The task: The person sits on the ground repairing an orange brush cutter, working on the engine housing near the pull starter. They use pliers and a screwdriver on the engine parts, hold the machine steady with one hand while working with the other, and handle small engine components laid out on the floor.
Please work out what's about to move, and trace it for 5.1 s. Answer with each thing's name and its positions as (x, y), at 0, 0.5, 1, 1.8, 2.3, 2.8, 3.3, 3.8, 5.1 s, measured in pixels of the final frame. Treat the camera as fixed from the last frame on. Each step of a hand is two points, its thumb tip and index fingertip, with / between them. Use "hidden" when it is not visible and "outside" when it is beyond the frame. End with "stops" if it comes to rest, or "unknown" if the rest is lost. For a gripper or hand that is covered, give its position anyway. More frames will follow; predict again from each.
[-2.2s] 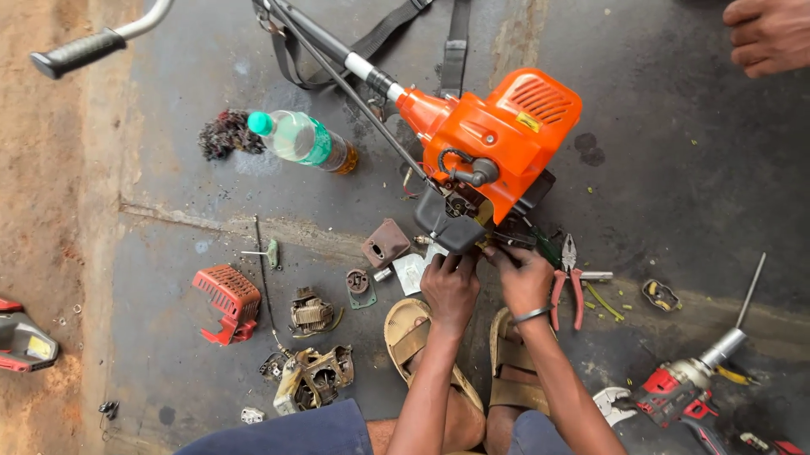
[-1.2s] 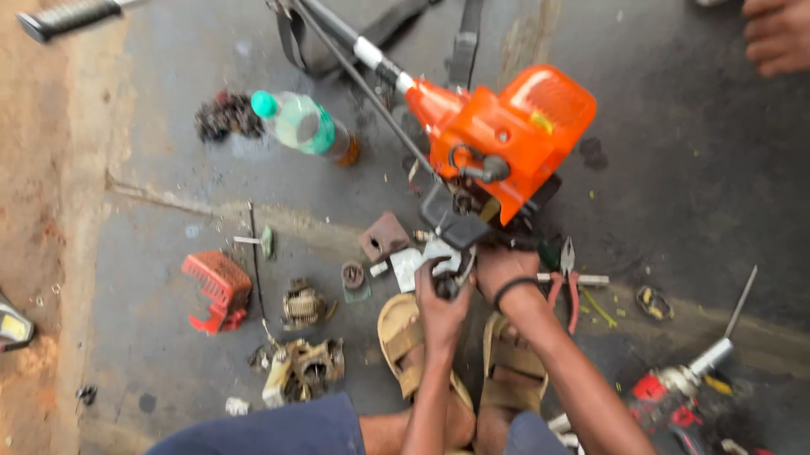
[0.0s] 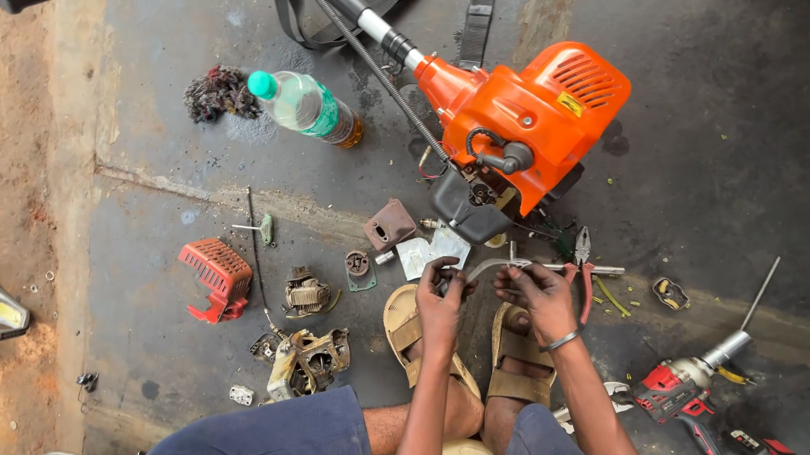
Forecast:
black fuel cap with tether: (448, 282) (485, 296) (461, 284) (425, 266) (484, 278) (553, 291) (543, 278) (506, 260) (507, 257)
left hand: (461, 274)/(458, 262) (485, 270)/(484, 268) (477, 263)/(478, 249) (469, 270)/(476, 254) (482, 265)/(488, 245) (488, 251)/(484, 242) (497, 248)/(492, 239) (474, 269)/(465, 252) (482, 270)/(491, 246)
right hand: (514, 271)/(506, 270) (505, 262)/(498, 260) (487, 246)/(492, 253) (494, 269)/(492, 248) (507, 268)/(514, 250) (531, 298)/(537, 271) (520, 289)/(550, 261) (503, 272)/(509, 244) (506, 270)/(516, 239)

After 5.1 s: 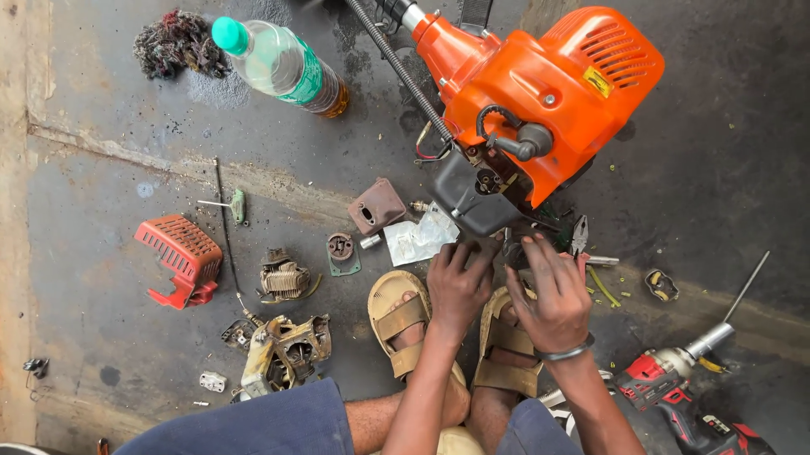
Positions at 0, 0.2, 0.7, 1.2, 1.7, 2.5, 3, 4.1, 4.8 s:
black fuel cap with tether: (516, 255) (520, 255) (505, 235) (501, 247) hidden hidden hidden hidden hidden
left hand: (483, 264)/(496, 240) (493, 256)/(489, 241) (488, 250)/(487, 230) (490, 250)/(471, 232) (496, 240)/(482, 227) (494, 247)/(475, 230) (478, 188)/(423, 152) (508, 174)/(472, 132) (520, 234)/(480, 228)
right hand: (513, 269)/(529, 237) (516, 270)/(535, 242) (504, 257)/(519, 225) (494, 237)/(512, 231) (504, 252)/(521, 228) (499, 250)/(509, 220) (482, 246)/(505, 217) (483, 241)/(512, 208) (497, 322)/(508, 310)

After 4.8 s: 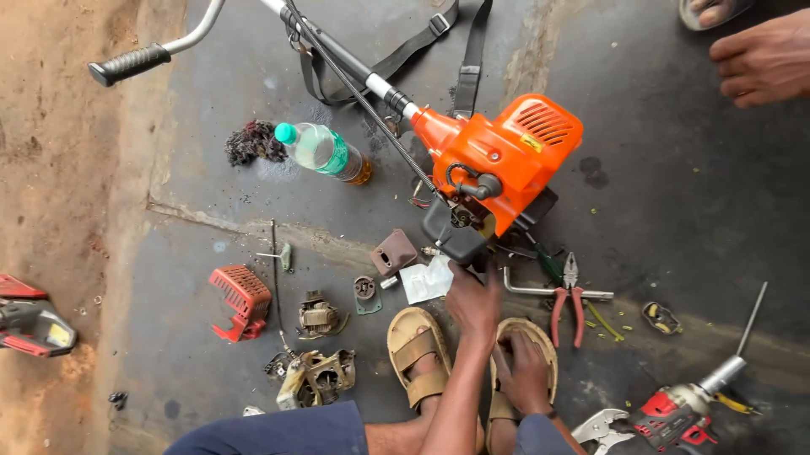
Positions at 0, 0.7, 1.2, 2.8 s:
left hand: (493, 261)/(465, 261) (500, 271)/(478, 256) (480, 266)/(444, 266) (513, 262)/(475, 254)
right hand: (494, 348)/(503, 336) (500, 342)/(509, 336) (724, 295)/(717, 293) (500, 352)/(511, 346)

